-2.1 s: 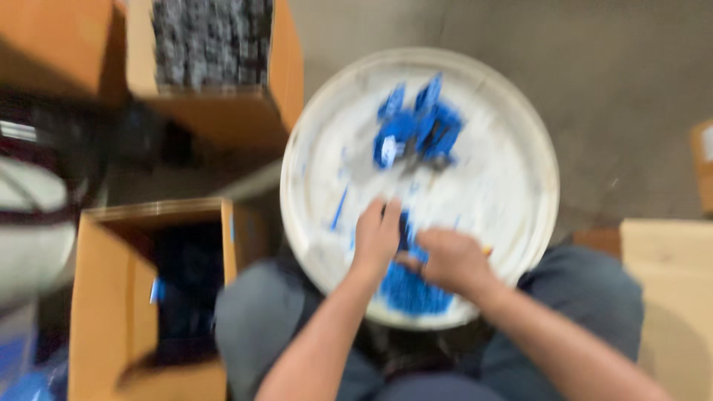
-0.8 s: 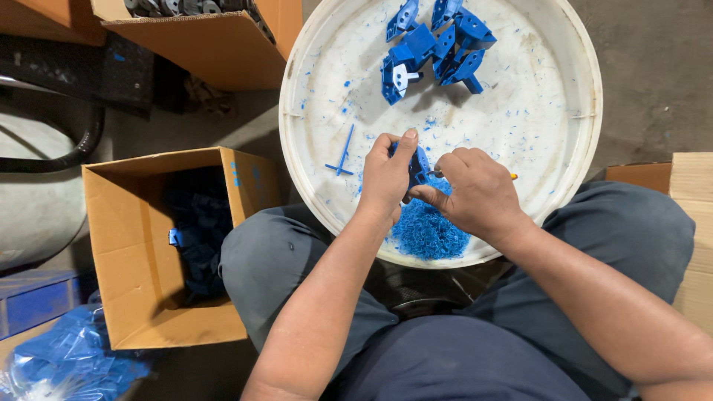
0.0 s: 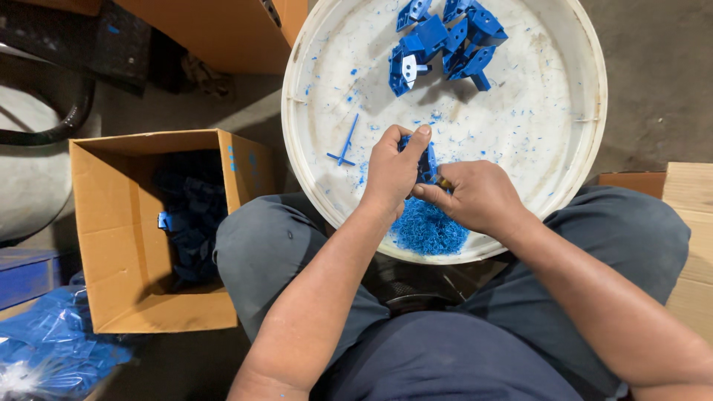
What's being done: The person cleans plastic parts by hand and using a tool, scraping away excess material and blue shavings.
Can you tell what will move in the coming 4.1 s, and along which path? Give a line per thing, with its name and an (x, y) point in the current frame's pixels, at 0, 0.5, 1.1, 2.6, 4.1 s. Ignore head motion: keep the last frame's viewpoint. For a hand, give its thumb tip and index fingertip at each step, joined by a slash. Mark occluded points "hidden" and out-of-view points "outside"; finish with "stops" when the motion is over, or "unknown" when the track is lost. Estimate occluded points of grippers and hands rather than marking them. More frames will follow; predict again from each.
blue plastic part: (424, 163) (422, 156) (423, 168) (427, 148) (422, 176)
yellow-handled scraping knife: (448, 183) (458, 170) (478, 190) (454, 164) (451, 171)
left hand: (427, 126)/(421, 142) (411, 125)/(415, 133) (406, 119)/(415, 146) (416, 136)/(417, 131) (416, 135)/(417, 128)
right hand: (415, 193)/(446, 196) (421, 189)/(450, 167) (418, 199)/(450, 191) (423, 172)/(454, 180) (420, 208)/(440, 171)

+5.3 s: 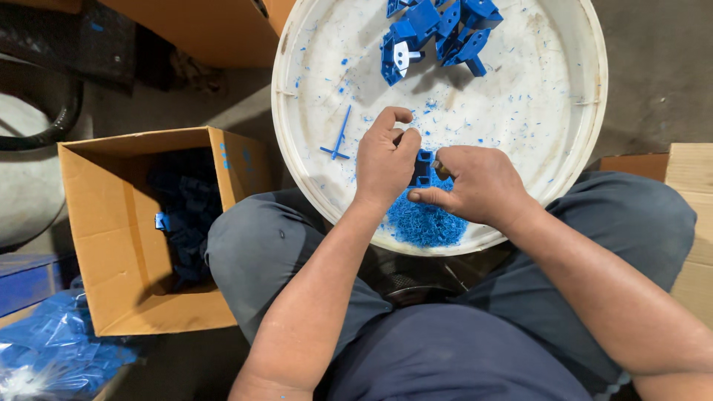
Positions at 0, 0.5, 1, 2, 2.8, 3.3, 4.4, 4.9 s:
blue plastic part: (422, 169) (422, 167) (416, 152) (419, 158) (420, 157) (420, 159) (426, 150) (426, 149)
yellow-handled scraping knife: (446, 170) (465, 175) (455, 148) (451, 155) (450, 152) (450, 163) (446, 152) (446, 154)
left hand: (413, 131)/(413, 121) (412, 131)/(411, 120) (400, 110)/(409, 139) (409, 117)/(416, 149) (409, 116)/(416, 147) (407, 118)/(408, 147) (409, 118)/(408, 145) (413, 117)/(407, 147)
right hand: (411, 200)/(449, 179) (412, 196)/(453, 188) (431, 156)/(441, 159) (417, 177)/(449, 161) (416, 176)/(450, 162) (421, 169)/(438, 177) (418, 171)/(446, 154) (416, 170)/(446, 155)

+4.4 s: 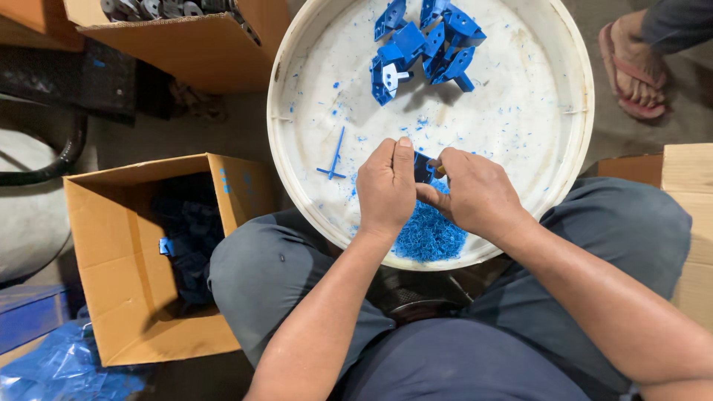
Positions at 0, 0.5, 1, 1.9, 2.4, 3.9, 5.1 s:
blue plastic part: (422, 169) (423, 168) (424, 171) (418, 167) (415, 168) (421, 184) (420, 180)
yellow-handled scraping knife: (442, 169) (443, 171) (473, 189) (444, 182) (474, 188) (442, 177) (442, 181)
left hand: (404, 139)/(405, 165) (408, 138)/(404, 166) (408, 140)/(405, 166) (415, 172)/(408, 162) (413, 170)/(408, 163) (420, 146)/(418, 166) (419, 144)/(417, 165)
right hand: (416, 190)/(443, 171) (414, 189)/(443, 172) (413, 192)/(445, 194) (413, 196)/(448, 196) (410, 195)/(446, 202) (411, 223)/(443, 183) (411, 212)/(446, 188)

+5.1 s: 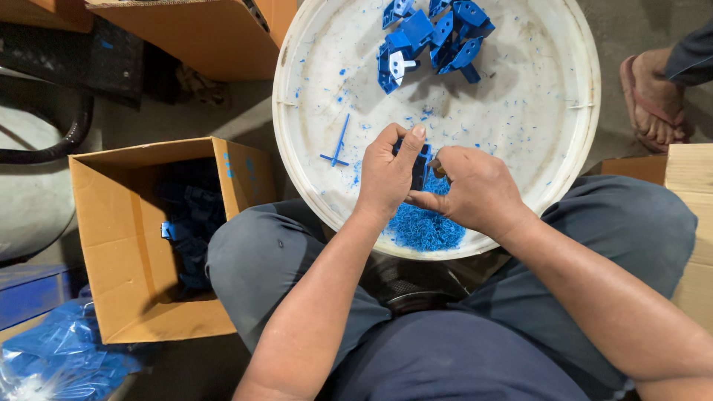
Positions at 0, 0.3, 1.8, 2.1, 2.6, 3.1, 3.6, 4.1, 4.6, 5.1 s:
blue plastic part: (420, 166) (420, 167) (414, 163) (413, 162) (405, 152) (406, 155) (403, 150) (408, 159) stops
yellow-handled scraping knife: (441, 168) (441, 170) (441, 173) (466, 178) (439, 162) (436, 171) (436, 173) (442, 162) stops
left hand: (420, 130)/(417, 152) (421, 131)/(418, 153) (411, 125)/(412, 149) (407, 123)/(408, 149) (380, 124)/(388, 132) (379, 129)/(390, 135) (372, 123)/(387, 131) (400, 122)/(397, 139) stops
right hand: (410, 198)/(445, 175) (410, 200)/(447, 180) (404, 203)/(441, 182) (402, 202)/(439, 185) (406, 185)/(436, 177) (407, 178)/(431, 186) (408, 182)/(431, 180) (409, 186)/(434, 163) stops

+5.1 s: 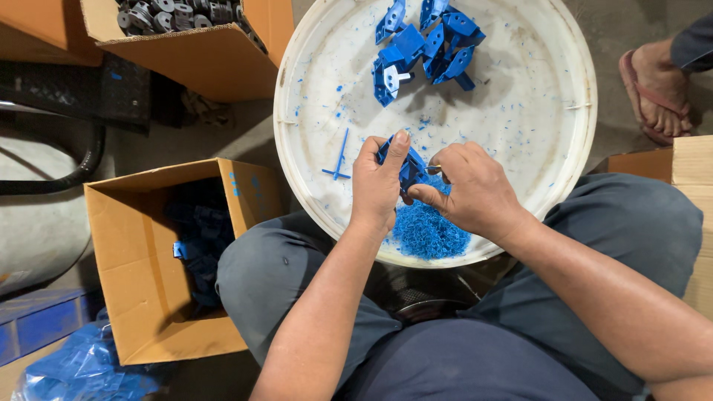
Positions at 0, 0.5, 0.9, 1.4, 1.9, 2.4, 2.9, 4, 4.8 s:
blue plastic part: (409, 168) (409, 167) (409, 167) (412, 170) (407, 168) (414, 181) (435, 219) hidden hidden
yellow-handled scraping knife: (442, 169) (442, 169) (442, 169) (461, 176) (465, 167) (473, 169) (504, 227) (545, 277) hidden
left hand: (400, 134)/(399, 151) (401, 131)/(399, 149) (401, 132)/(400, 151) (410, 137)/(402, 158) (408, 136)/(399, 157) (419, 146)/(409, 164) (437, 185)/(434, 191) (510, 215)/(491, 216) unknown
right hand: (411, 196)/(436, 171) (411, 195)/(435, 170) (411, 196)/(436, 170) (412, 199)/(436, 179) (411, 204)/(436, 173) (412, 211)/(451, 196) (419, 260)/(459, 245) (514, 276)/(497, 256) (455, 233)/(440, 203)

